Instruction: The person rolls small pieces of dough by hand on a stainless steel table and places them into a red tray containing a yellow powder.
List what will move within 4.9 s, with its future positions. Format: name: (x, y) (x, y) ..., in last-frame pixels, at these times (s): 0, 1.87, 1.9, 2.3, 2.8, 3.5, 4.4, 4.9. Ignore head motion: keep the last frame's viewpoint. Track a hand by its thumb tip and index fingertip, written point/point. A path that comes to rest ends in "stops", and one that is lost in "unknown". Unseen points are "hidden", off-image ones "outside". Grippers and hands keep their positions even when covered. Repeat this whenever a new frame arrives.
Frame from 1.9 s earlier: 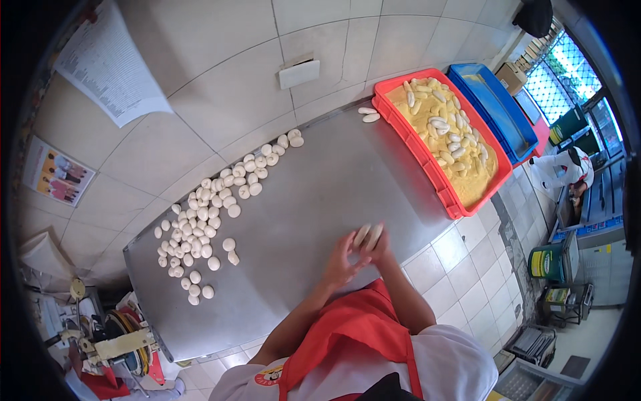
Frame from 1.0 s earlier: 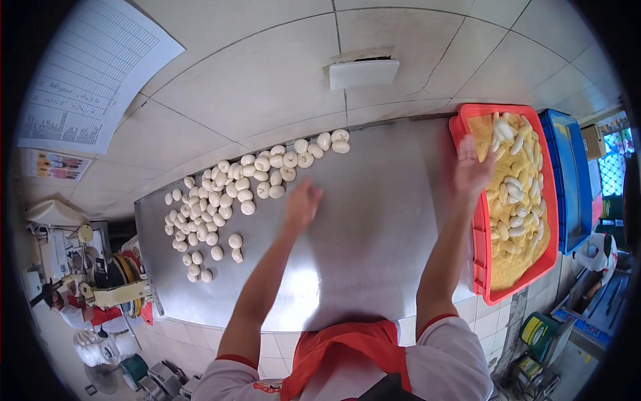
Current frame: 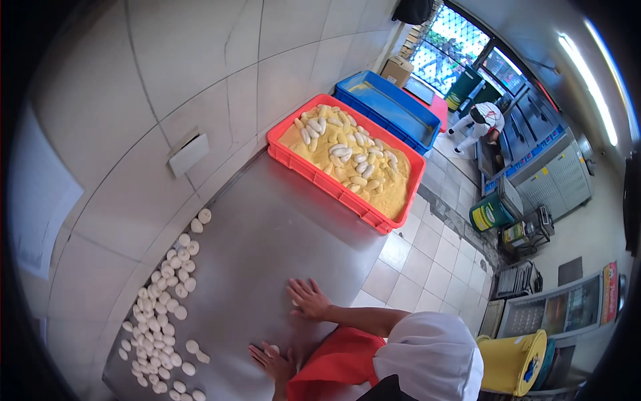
white dough piece: (273, 350) (269, 312) (280, 300) hidden hidden hidden hidden hidden
white dough piece: hidden hidden hidden hidden (215, 274) hidden (253, 329) (265, 319)
white dough piece: hidden (206, 214) (206, 214) (206, 214) (204, 220) (297, 313) (294, 304) (291, 309)
left hand: (286, 349)/(261, 341) (249, 311)/(268, 292) (257, 301)/(274, 284) (242, 237)/(215, 235) (217, 279)/(213, 278) (285, 353)/(258, 350) (252, 330)/(254, 324) (259, 322)/(263, 309)
right hand: (293, 313)/(287, 289) (311, 266)/(284, 287) (314, 262)/(289, 281) (368, 190)/(345, 181) (204, 223)/(207, 214) (302, 324)/(296, 299) (291, 295)/(284, 294) (293, 297)/(278, 297)

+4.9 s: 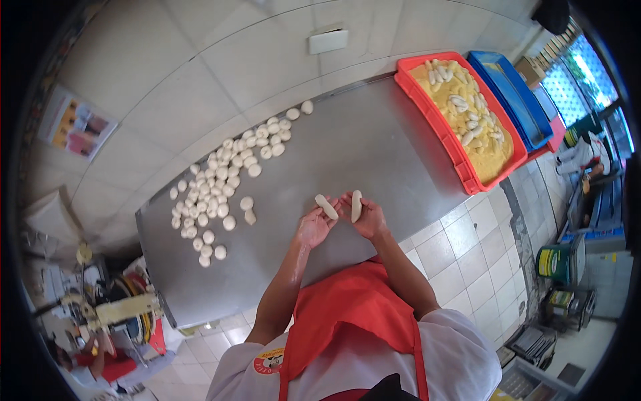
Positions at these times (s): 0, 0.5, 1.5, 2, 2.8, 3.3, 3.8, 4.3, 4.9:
white dough piece: hidden hidden hidden hidden (332, 220) (355, 203) hidden hidden hidden
white dough piece: (292, 113) (292, 113) hidden hidden (366, 214) (364, 206) hidden hidden hidden
white dough piece: hidden hidden hidden hidden hidden hidden (282, 138) (296, 175) (294, 197)
white dough piece: (307, 106) (307, 106) (307, 106) (307, 106) (307, 106) (307, 106) (307, 106) (297, 135) (311, 166)
left hand: (320, 206)/(329, 197) (337, 139)/(315, 133) (317, 267)/(314, 258) (314, 179)/(289, 164) (329, 220)/(332, 213) (354, 205)/(354, 194) (296, 152)/(280, 139) (300, 181)/(292, 176) (319, 263)/(299, 247)
right hand: (362, 198)/(349, 193) (476, 148)/(454, 127) (372, 254)/(370, 239) (319, 184)/(326, 163) (373, 211)/(365, 209) (371, 205)/(361, 202) (414, 125)/(406, 124) (302, 144)/(296, 137) (344, 240)/(348, 215)

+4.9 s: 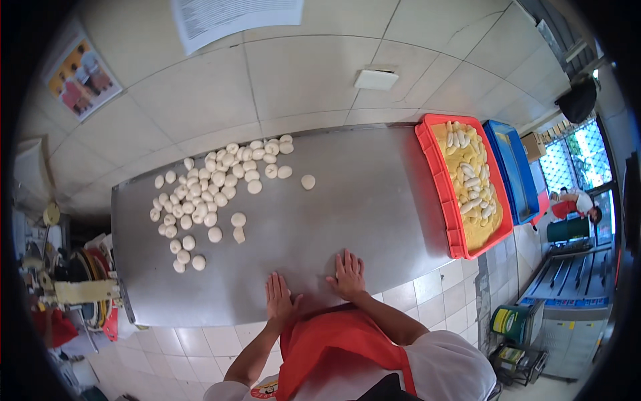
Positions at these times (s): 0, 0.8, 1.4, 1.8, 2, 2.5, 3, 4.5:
white dough piece: (291, 225) (281, 252) (390, 247) hidden hidden hidden hidden hidden
white dough piece: (316, 200) (325, 252) (401, 245) hidden hidden hidden hidden hidden
white dough piece: (309, 181) (309, 181) (309, 181) (304, 184) (307, 216) (272, 300) hidden hidden
white dough piece: (284, 171) (284, 171) (284, 171) (284, 171) (284, 171) (325, 256) hidden hidden
white dough piece: (238, 220) (238, 220) (238, 220) (238, 220) (238, 220) (238, 220) (238, 220) (269, 231)
left hand: (299, 295)/(283, 275) (288, 258)/(272, 243) (361, 241)/(349, 217) (302, 196)/(298, 181) (302, 225)/(300, 217) (271, 300)/(268, 287) (293, 232)/(272, 211) (270, 238)/(263, 230)
right hand: (329, 278)/(339, 256) (319, 258)/(326, 241) (408, 242)/(398, 235) (415, 184)/(406, 177) (293, 177)/(294, 170) (332, 260)/(326, 253) (304, 214)/(316, 192) (297, 172)/(297, 177)

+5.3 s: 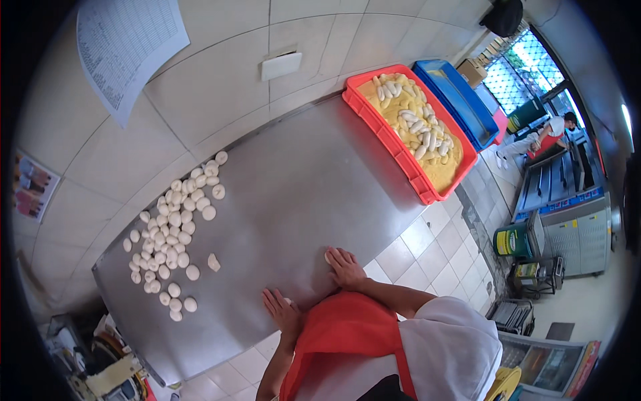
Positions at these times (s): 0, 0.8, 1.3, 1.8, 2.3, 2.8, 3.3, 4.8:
white dough piece: (287, 301) (278, 254) (405, 203) hidden hidden hidden hidden hidden
white dough piece: (329, 257) (285, 213) (412, 211) hidden hidden hidden hidden hidden
white dough piece: (218, 191) (218, 191) (218, 191) (220, 190) (267, 252) (279, 302) hidden hidden
white dough piece: (221, 157) (221, 157) (221, 157) (221, 157) (226, 154) (335, 259) (311, 187) hidden
left hand: (297, 299)/(278, 289) (281, 252)/(257, 242) (337, 261)/(322, 242) (229, 199)/(211, 189) (271, 261)/(261, 260) (301, 312)/(279, 298) (257, 218)/(230, 207) (218, 191)/(206, 183)
right hand: (331, 271)/(328, 253) (279, 217)/(279, 199) (429, 215)/(409, 199) (311, 184)/(312, 184) (227, 157)/(231, 155) (338, 269)/(337, 256) (270, 186)/(281, 167) (252, 170)/(248, 164)

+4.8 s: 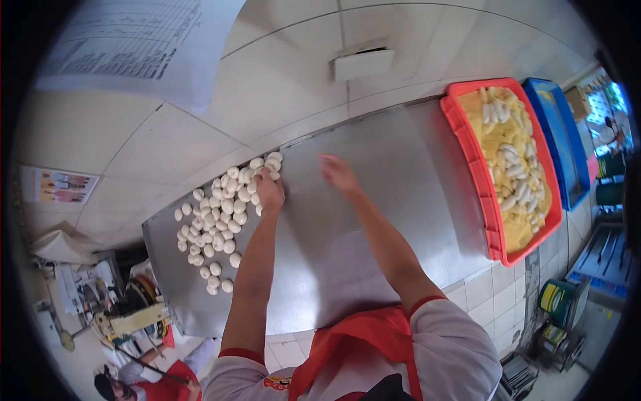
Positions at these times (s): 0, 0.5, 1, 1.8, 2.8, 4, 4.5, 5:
white dough piece: (273, 175) (295, 294) (304, 280) (320, 257) (307, 252) (277, 250) (331, 260) hidden
white dough piece: hidden (313, 200) (386, 280) (375, 237) (305, 239) (361, 202) (356, 258) hidden
left hand: (280, 180)/(268, 170) (296, 300)/(292, 290) (329, 284)/(311, 261) (330, 264)/(318, 250) (315, 255)/(300, 239) (311, 220)/(280, 207) (338, 273)/(328, 261) (316, 225)/(299, 207)
right hand: (320, 167)/(317, 159) (317, 197)/(316, 194) (376, 289)/(386, 270) (372, 247)/(382, 231) (299, 233)/(298, 227) (315, 190)/(326, 166) (357, 259)/(358, 250) (495, 196)/(468, 164)

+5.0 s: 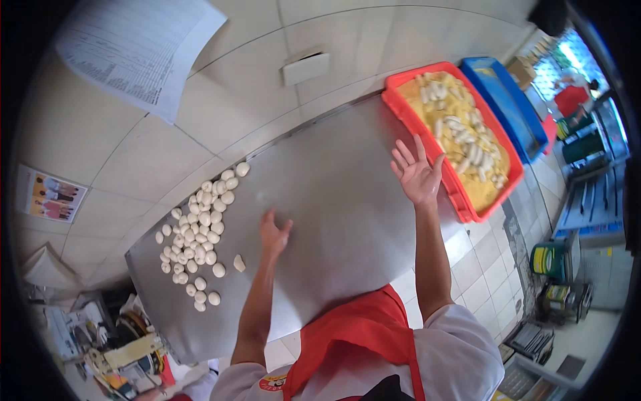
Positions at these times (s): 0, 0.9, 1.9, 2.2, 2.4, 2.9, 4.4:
white dough piece: hidden (275, 305) (289, 250) (294, 273) (314, 268) hidden hidden
white dough piece: hidden (338, 216) (329, 206) (338, 234) (363, 269) hidden hidden
left hand: (291, 223)/(272, 209) (281, 302)/(273, 302) (282, 223)/(258, 215) (302, 274)/(284, 262) (324, 276)/(314, 270) (244, 207)/(222, 193) (334, 266)/(307, 249)
right hand: (448, 155)/(416, 135) (340, 217)/(335, 210) (304, 181)/(309, 162) (338, 241)/(342, 227) (361, 261)/(358, 261) (446, 165)/(421, 154) (356, 254)/(372, 229)

